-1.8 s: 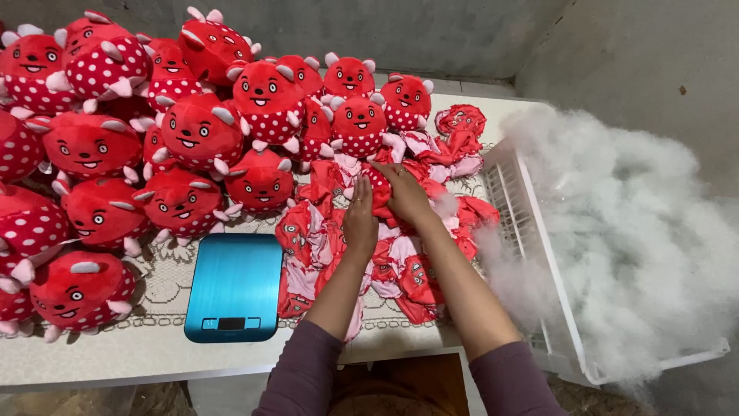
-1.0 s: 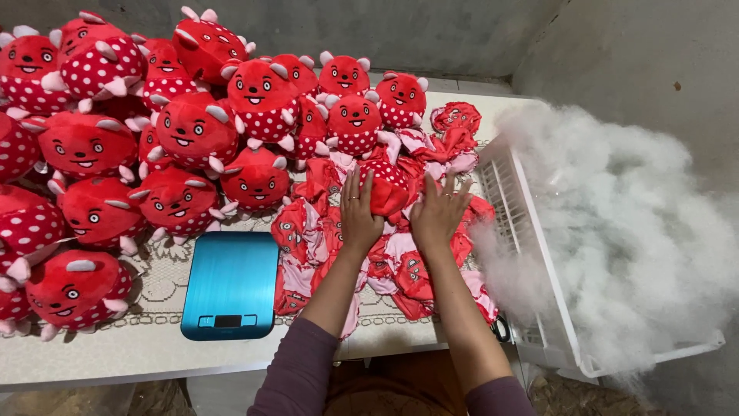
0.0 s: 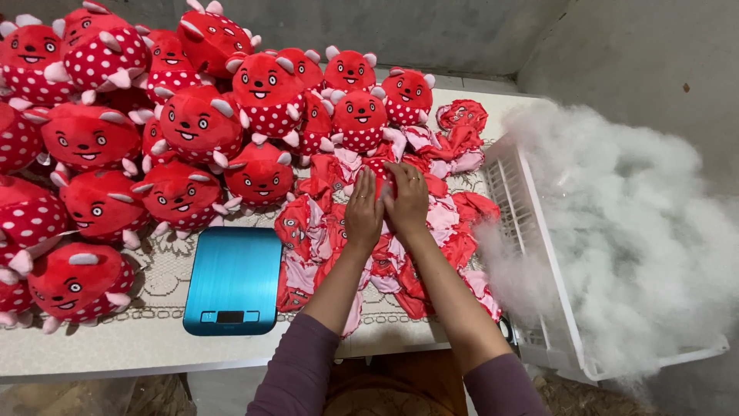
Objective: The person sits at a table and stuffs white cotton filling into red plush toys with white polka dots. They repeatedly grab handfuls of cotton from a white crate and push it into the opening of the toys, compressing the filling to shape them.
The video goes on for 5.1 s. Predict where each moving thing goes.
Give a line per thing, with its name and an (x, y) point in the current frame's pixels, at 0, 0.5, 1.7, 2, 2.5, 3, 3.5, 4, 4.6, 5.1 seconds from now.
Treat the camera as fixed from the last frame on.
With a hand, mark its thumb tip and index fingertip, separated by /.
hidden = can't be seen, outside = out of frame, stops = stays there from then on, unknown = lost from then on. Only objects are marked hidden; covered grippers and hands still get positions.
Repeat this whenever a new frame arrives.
left hand: (379, 196)/(374, 172) (384, 199)/(378, 173) (365, 167)/(371, 163) (381, 179)/(373, 156) (362, 178)/(368, 164) (380, 189)/(379, 157) (385, 177)/(378, 157) (367, 162)/(370, 165) (372, 167)/(377, 159) (392, 182)/(393, 152)
right hand: (387, 189)/(386, 163) (389, 199)/(385, 176) (380, 206)/(381, 178) (386, 207)/(384, 178) (383, 206)/(380, 181) (386, 206)/(383, 180) (386, 205)/(385, 179) (380, 205)/(377, 181) (383, 203)/(382, 178) (383, 201)/(390, 174)

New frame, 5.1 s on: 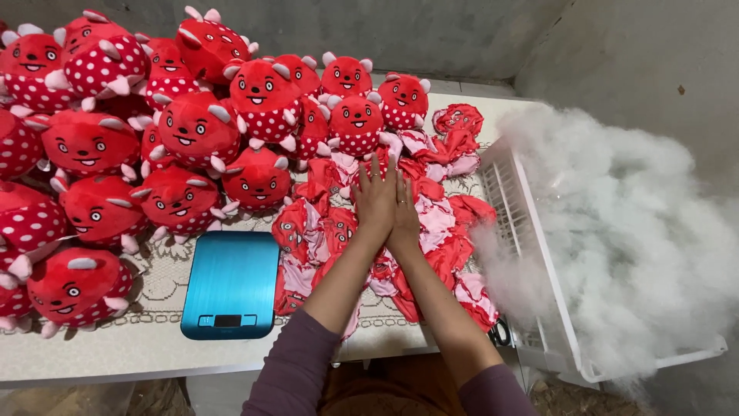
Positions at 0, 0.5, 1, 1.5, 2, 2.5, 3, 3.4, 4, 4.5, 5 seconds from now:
left hand: (390, 186)/(391, 157) (395, 180)/(386, 157) (381, 179)/(384, 163) (371, 170)/(373, 171) (395, 179)/(391, 162) (375, 169)/(376, 165) (381, 201)/(377, 165) (375, 221)/(384, 176) (374, 212)/(384, 177) (367, 203)/(358, 171) (371, 200)/(366, 173)
right hand: (381, 206)/(389, 179) (382, 207)/(389, 178) (387, 206)/(395, 179) (383, 209)/(383, 182) (386, 204)/(390, 182) (386, 207)/(384, 182) (393, 205)/(392, 178) (378, 197)/(383, 157) (390, 197)/(392, 159) (386, 203)/(397, 172) (388, 202)/(386, 179)

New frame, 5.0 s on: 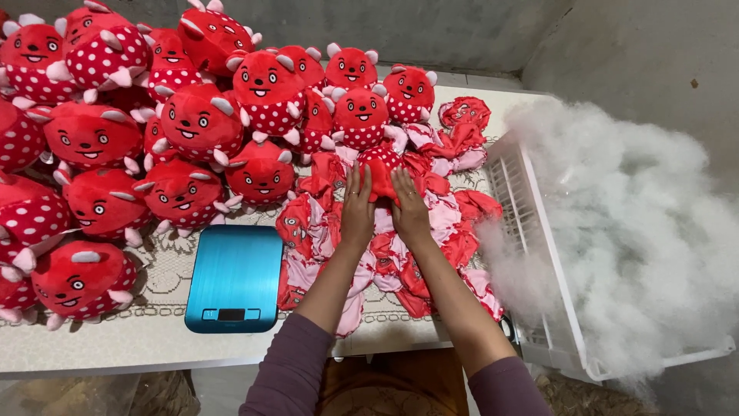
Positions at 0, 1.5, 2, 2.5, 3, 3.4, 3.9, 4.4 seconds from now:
left hand: (375, 194)/(369, 166) (378, 206)/(380, 170) (371, 203)/(372, 166) (374, 208)/(378, 172) (383, 202)/(383, 170) (381, 193)/(371, 167) (370, 193)/(375, 177) (374, 190)/(375, 187)
right hand: (391, 195)/(389, 172) (385, 185)/(386, 153) (383, 194)/(388, 154) (395, 184)/(380, 154) (386, 202)/(394, 161) (388, 196)/(386, 168) (384, 202)/(380, 170) (389, 196)/(378, 181)

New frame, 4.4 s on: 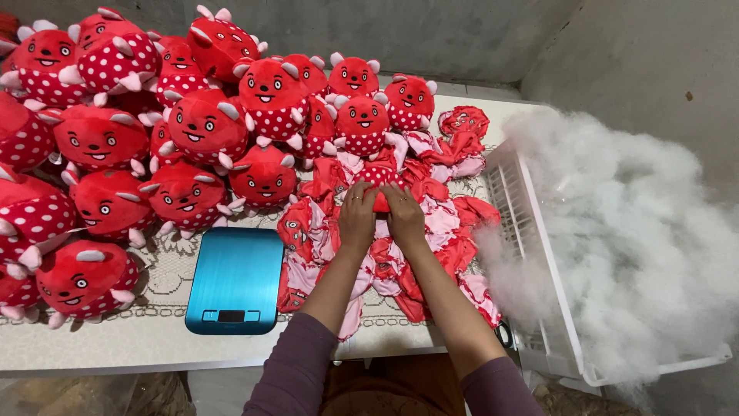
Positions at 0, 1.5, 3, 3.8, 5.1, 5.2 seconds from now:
red polka-dot plush toy: (379, 187) (376, 186) (380, 186) (399, 189) stops
left hand: (375, 195)/(376, 192) (371, 204)/(381, 185) (370, 201)/(381, 178) (442, 190)/(453, 171) (577, 245)/(610, 212) (577, 241)/(598, 227)
right hand: (390, 201)/(380, 186) (394, 204)/(382, 182) (395, 203)/(383, 178) (469, 195)/(464, 175) (588, 239)/(590, 228) (583, 241)/(589, 235)

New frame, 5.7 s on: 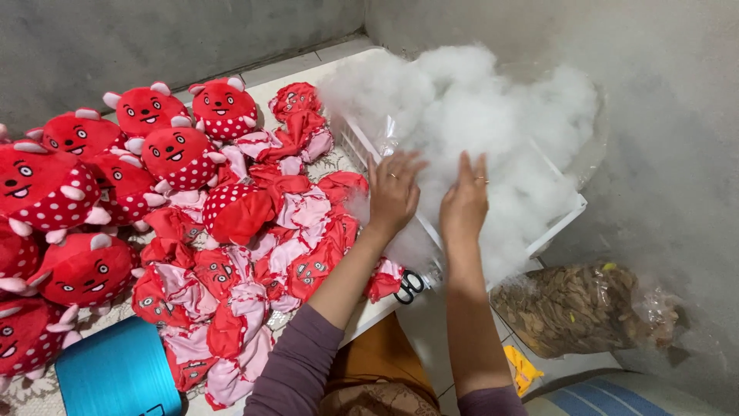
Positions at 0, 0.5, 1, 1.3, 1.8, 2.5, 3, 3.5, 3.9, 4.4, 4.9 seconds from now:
red polka-dot plush toy: (238, 213) (238, 213) (238, 213) (238, 213) (238, 213) (238, 213) (238, 213) (238, 213) (233, 214) (223, 220) (226, 216)
large clump of white cotton: (430, 196) (423, 210) (356, 181) (337, 191) (325, 189) (318, 186) (316, 190) (323, 196) (335, 189) stops
left hand: (415, 180)/(426, 164) (419, 176)/(424, 147) (342, 174)/(333, 145) (314, 184)/(303, 159) (355, 221)/(350, 195) (326, 203)/(331, 173) (305, 200)/(310, 189) (278, 229)/(274, 208) (246, 219)/(243, 201) (234, 228)/(232, 236) (255, 237)/(242, 229)
right hand: (460, 189)/(465, 155) (442, 180)/(445, 184) (353, 190)/(364, 155) (370, 217)/(376, 193) (358, 222)/(360, 207) (345, 196)/(339, 190) (320, 200)/(309, 154) (279, 191)/(280, 176) (299, 169)/(293, 151) (275, 212)/(278, 164) (281, 213)/(277, 189)

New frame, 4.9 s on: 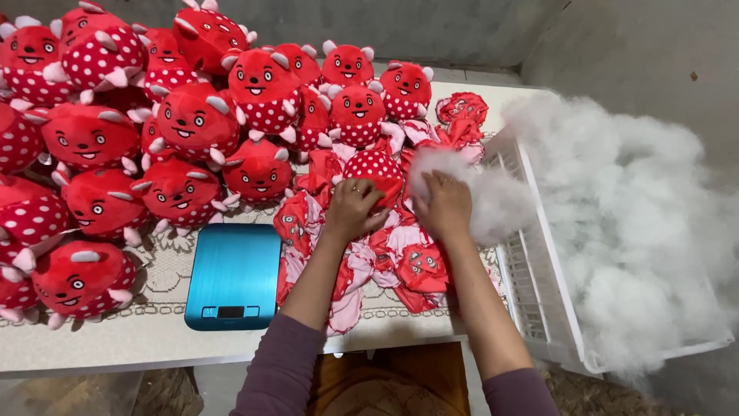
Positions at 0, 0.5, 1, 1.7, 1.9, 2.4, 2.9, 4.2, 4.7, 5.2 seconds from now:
small tuft of white cotton: hidden hidden hidden hidden hidden (392, 189) (389, 189) (370, 183) (369, 191) (382, 196)
left hand: (385, 207)/(378, 196) (401, 188)/(402, 168) (406, 188)/(411, 180) (395, 193)/(395, 176) (390, 189)/(395, 180) (377, 185)/(377, 186) (383, 192)/(379, 182) (359, 191)/(352, 166) (363, 187)/(363, 180) (379, 195)/(382, 186)
right hand: (415, 197)/(422, 175) (417, 180)/(464, 135) (412, 204)/(427, 154) (402, 202)/(398, 170) (410, 187)/(399, 168) (434, 196)/(453, 176) (414, 187)/(430, 170) (374, 189)/(371, 182) (370, 194)/(372, 187) (385, 187)/(386, 174)

